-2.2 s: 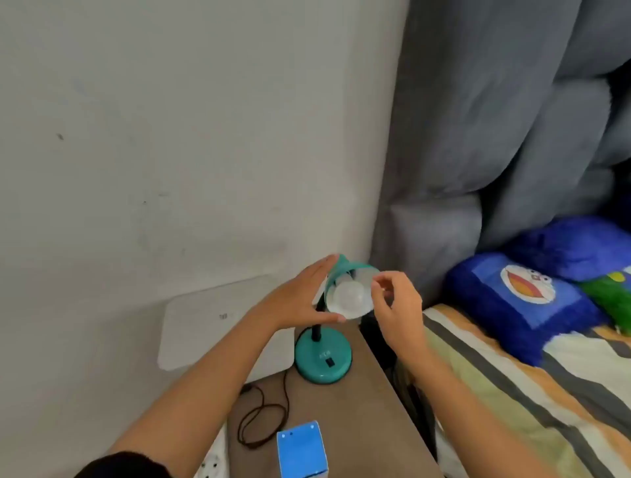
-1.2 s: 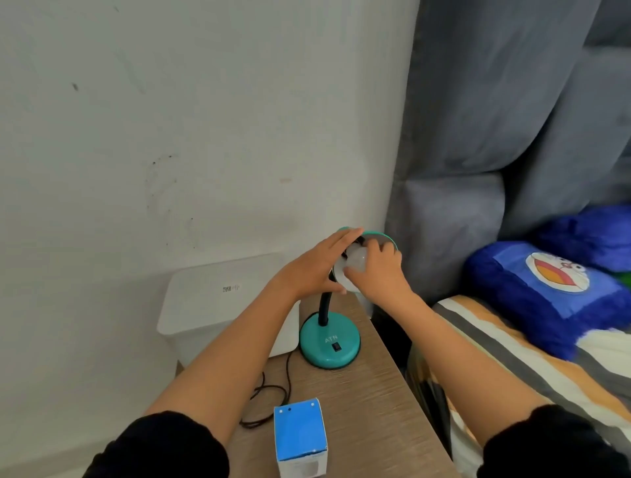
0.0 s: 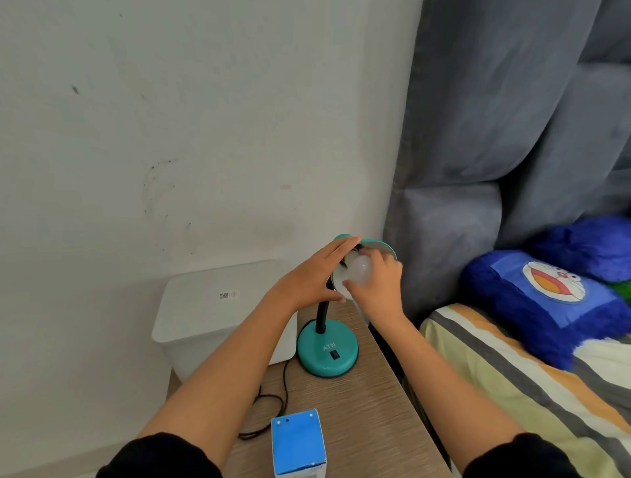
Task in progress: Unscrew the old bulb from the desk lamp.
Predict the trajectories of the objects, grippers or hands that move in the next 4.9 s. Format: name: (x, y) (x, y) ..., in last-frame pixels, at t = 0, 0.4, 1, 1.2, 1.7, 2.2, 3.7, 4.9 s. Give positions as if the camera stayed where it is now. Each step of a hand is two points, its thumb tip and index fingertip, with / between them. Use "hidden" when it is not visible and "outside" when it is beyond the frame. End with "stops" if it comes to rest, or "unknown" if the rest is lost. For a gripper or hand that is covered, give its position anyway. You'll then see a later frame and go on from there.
right hand: (343, 279)/(361, 249) (345, 273)/(371, 253) (350, 252)/(365, 248) (342, 275)/(360, 249) (344, 263)/(365, 258) (347, 266)/(363, 252) (342, 262)/(364, 252) (337, 274)/(361, 252)

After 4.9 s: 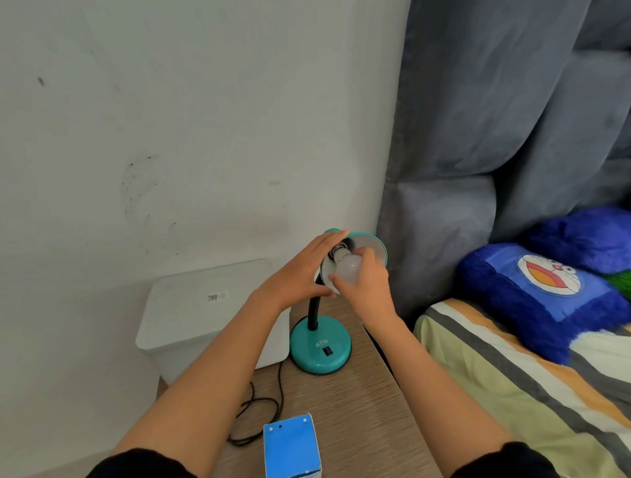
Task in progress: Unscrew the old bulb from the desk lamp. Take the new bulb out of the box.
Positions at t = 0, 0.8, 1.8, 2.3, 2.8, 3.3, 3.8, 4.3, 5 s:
white light bulb: (349, 266) (351, 270) (378, 431) outside outside stops
blue and white bulb box: (292, 450) (292, 450) (292, 450) (294, 455) (294, 456) (293, 462) (293, 459) (295, 460) (295, 467)
left hand: (339, 293)/(346, 230) (339, 294)/(344, 231) (307, 477)/(275, 403) outside/(270, 417) outside/(274, 418) outside/(262, 411) outside/(262, 412) outside/(262, 412) outside/(265, 413)
right hand: (329, 273)/(353, 249) (336, 279)/(353, 246) (352, 432)/(375, 393) outside/(360, 444) (304, 469)/(295, 428) (301, 415)/(296, 402) (301, 382)/(303, 360) (275, 467)/(283, 425) outside/(280, 424)

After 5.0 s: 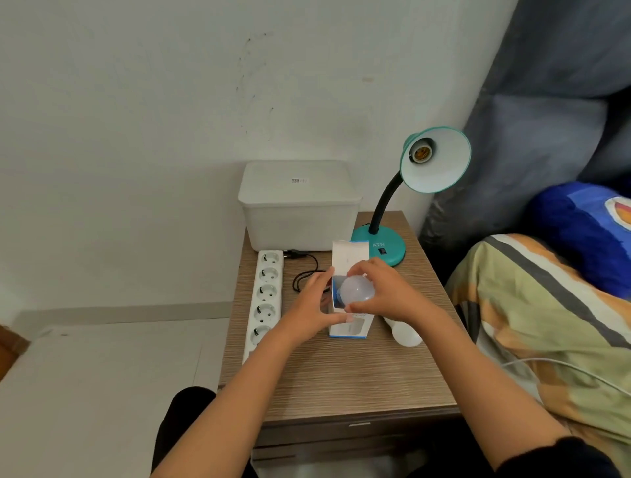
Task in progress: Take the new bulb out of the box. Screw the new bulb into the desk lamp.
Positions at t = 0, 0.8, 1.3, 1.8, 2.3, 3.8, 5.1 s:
white light bulb: (356, 291) (387, 301) (400, 273) (389, 256) (394, 293) (436, 215) (429, 162)
left hand: (356, 318)/(333, 267) (354, 316)/(335, 265) (352, 316)/(332, 266) (353, 316)/(336, 266) (364, 303)/(341, 268) (399, 217)/(392, 170) (415, 190)/(426, 128)
right hand: (344, 307)/(347, 272) (374, 313)/(382, 288) (385, 261)/(393, 265) (378, 238)/(377, 244) (371, 293)/(379, 283) (431, 203)/(439, 200) (422, 149)/(429, 165)

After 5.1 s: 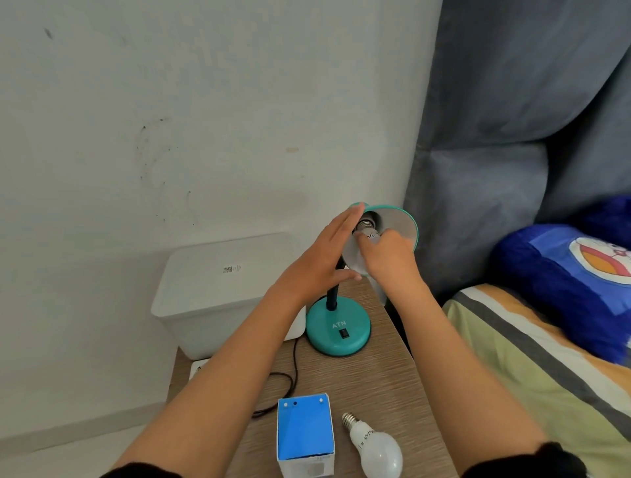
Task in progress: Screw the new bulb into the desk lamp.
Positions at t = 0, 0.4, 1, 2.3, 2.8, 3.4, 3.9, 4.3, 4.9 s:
right hand: (359, 227)/(373, 239) (353, 240)/(379, 228) (357, 241)/(382, 217) (352, 235)/(390, 217) (345, 243)/(380, 217) (354, 234)/(375, 238) (372, 223)/(379, 242) (348, 240)/(375, 223) (347, 240)/(377, 227)

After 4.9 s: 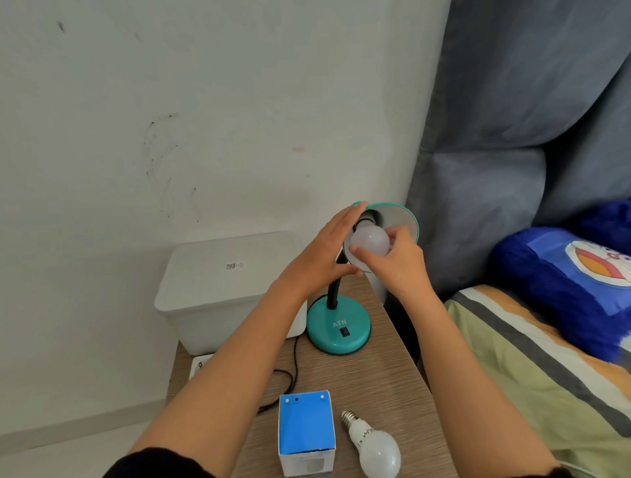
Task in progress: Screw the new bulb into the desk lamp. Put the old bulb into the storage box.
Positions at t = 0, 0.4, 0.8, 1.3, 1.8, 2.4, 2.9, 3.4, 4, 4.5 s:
white storage box lid: (234, 267) (234, 267) (234, 267) (234, 267) (234, 267) (238, 268) (231, 247) (261, 355) outside outside
left hand: (362, 271)/(361, 203) (365, 272)/(365, 204) (365, 269)/(364, 203) (367, 267)/(363, 201) (325, 255)/(319, 211) (190, 282)/(176, 272) (180, 261)/(164, 248) (171, 405)/(138, 360) outside outside
right hand: (354, 238)/(382, 226) (362, 229)/(382, 238) (358, 236)/(381, 236) (357, 238)/(383, 230) (340, 246)/(356, 221) (278, 265)/(299, 264) (275, 236)/(288, 232) (337, 364)/(369, 335) outside outside

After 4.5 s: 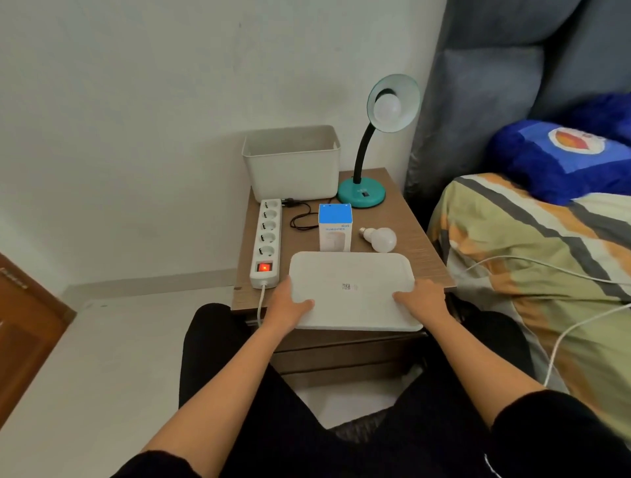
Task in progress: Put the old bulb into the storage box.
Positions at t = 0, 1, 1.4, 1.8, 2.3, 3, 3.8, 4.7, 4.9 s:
white light bulb: (381, 239) (382, 224) (347, 157) (310, 122) (306, 147) (309, 138) hidden hidden hidden
white storage box lid: (352, 290) (349, 282) (349, 282) (349, 282) (349, 282) (349, 282) (351, 283) (352, 251) (338, 204)
left hand: (313, 298)/(297, 278) (313, 231)/(301, 223) (298, 182)/(289, 182) (288, 133)/(283, 136) (283, 151)/(276, 157) (300, 182)/(291, 184) (315, 283)/(289, 268) (313, 248)/(281, 219) (298, 201)/(270, 170)
right hand: (392, 292)/(412, 288) (377, 233)/(382, 219) (346, 168)/(350, 152) (309, 135)/(313, 124) (303, 156)/(311, 152) (367, 173)/(373, 173) (395, 278)/(405, 267) (405, 245)/(419, 233) (390, 199)/(404, 185)

